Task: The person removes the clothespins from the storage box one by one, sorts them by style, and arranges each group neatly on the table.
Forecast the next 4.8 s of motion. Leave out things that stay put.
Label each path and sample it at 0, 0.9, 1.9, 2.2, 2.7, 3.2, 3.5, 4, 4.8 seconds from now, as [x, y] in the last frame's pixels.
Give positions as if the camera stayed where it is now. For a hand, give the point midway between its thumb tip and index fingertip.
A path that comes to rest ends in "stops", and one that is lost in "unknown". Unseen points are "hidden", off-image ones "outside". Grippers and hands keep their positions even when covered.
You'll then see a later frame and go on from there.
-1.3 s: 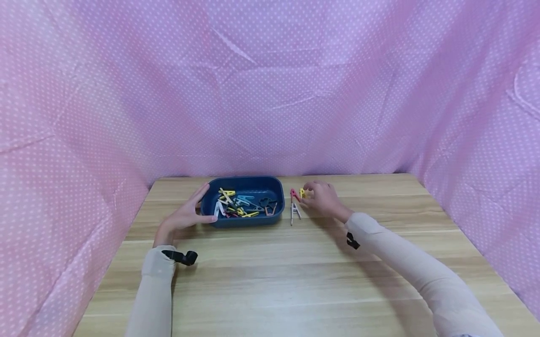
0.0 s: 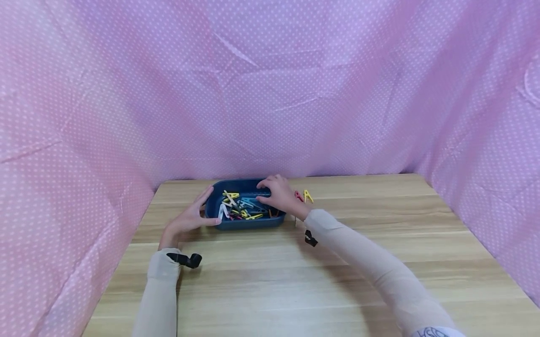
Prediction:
light blue plastic clothespin: [248, 202] [248, 202] [248, 201] [248, 199] [249, 198] [259, 194] [273, 190] [296, 185] [320, 188]
right hand: [255, 195] [250, 200] [251, 205] [252, 202] [254, 201] [265, 199] [277, 196] [299, 192] [324, 194]

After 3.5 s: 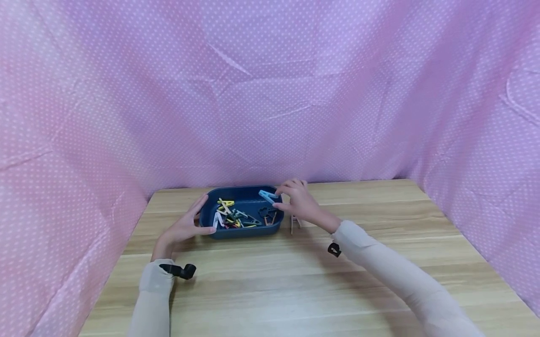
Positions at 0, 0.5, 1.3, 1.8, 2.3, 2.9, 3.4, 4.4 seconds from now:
light blue plastic clothespin: [267, 196] [291, 191] [314, 193] [316, 197] [315, 201] stops
right hand: [272, 202] [294, 198] [318, 200] [320, 205] [319, 209] stops

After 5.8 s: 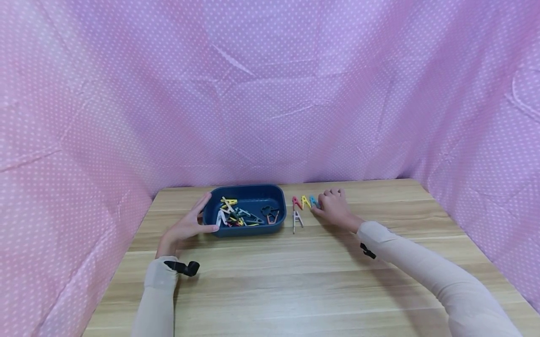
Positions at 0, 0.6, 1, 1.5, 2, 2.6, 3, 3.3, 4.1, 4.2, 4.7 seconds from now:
right hand: [317, 210] [314, 207] [309, 204] [296, 193] [268, 189] [235, 197] [228, 199] [230, 201] [229, 203] [229, 204] [237, 207]

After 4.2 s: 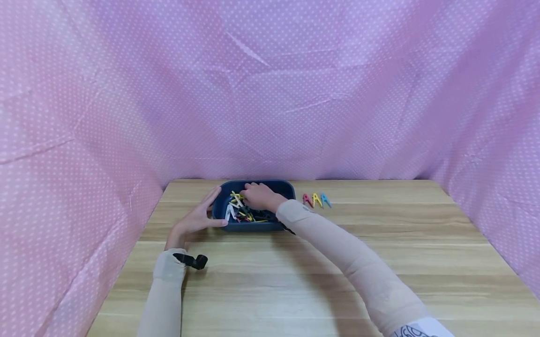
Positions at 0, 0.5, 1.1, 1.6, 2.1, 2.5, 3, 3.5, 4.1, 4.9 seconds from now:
yellow plastic clothespin: [240, 197] [244, 199] [250, 200] [250, 200] [252, 194] [254, 188] [267, 181] [293, 183] [332, 184] [338, 195]
right hand: [239, 200] [246, 203] [252, 205] [252, 203] [253, 197] [254, 189] [267, 184] [295, 186] [331, 186] [337, 196]

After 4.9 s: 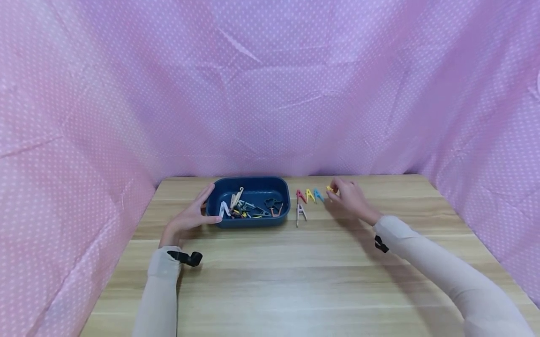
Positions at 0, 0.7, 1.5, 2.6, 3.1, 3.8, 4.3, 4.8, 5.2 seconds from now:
right hand: [329, 191] [329, 192] [326, 191] [326, 191] [326, 190] [310, 185] [289, 185] [266, 194] [245, 204]

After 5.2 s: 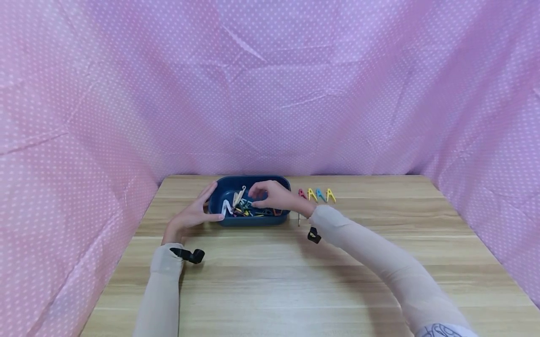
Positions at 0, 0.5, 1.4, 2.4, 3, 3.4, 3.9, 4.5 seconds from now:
yellow plastic clothespin: hidden hidden [241, 207] [241, 207] [240, 205] [239, 202] [243, 198] [258, 194]
right hand: [248, 202] [230, 210] [236, 209] [239, 205] [235, 209] [234, 208] [238, 202] [257, 198]

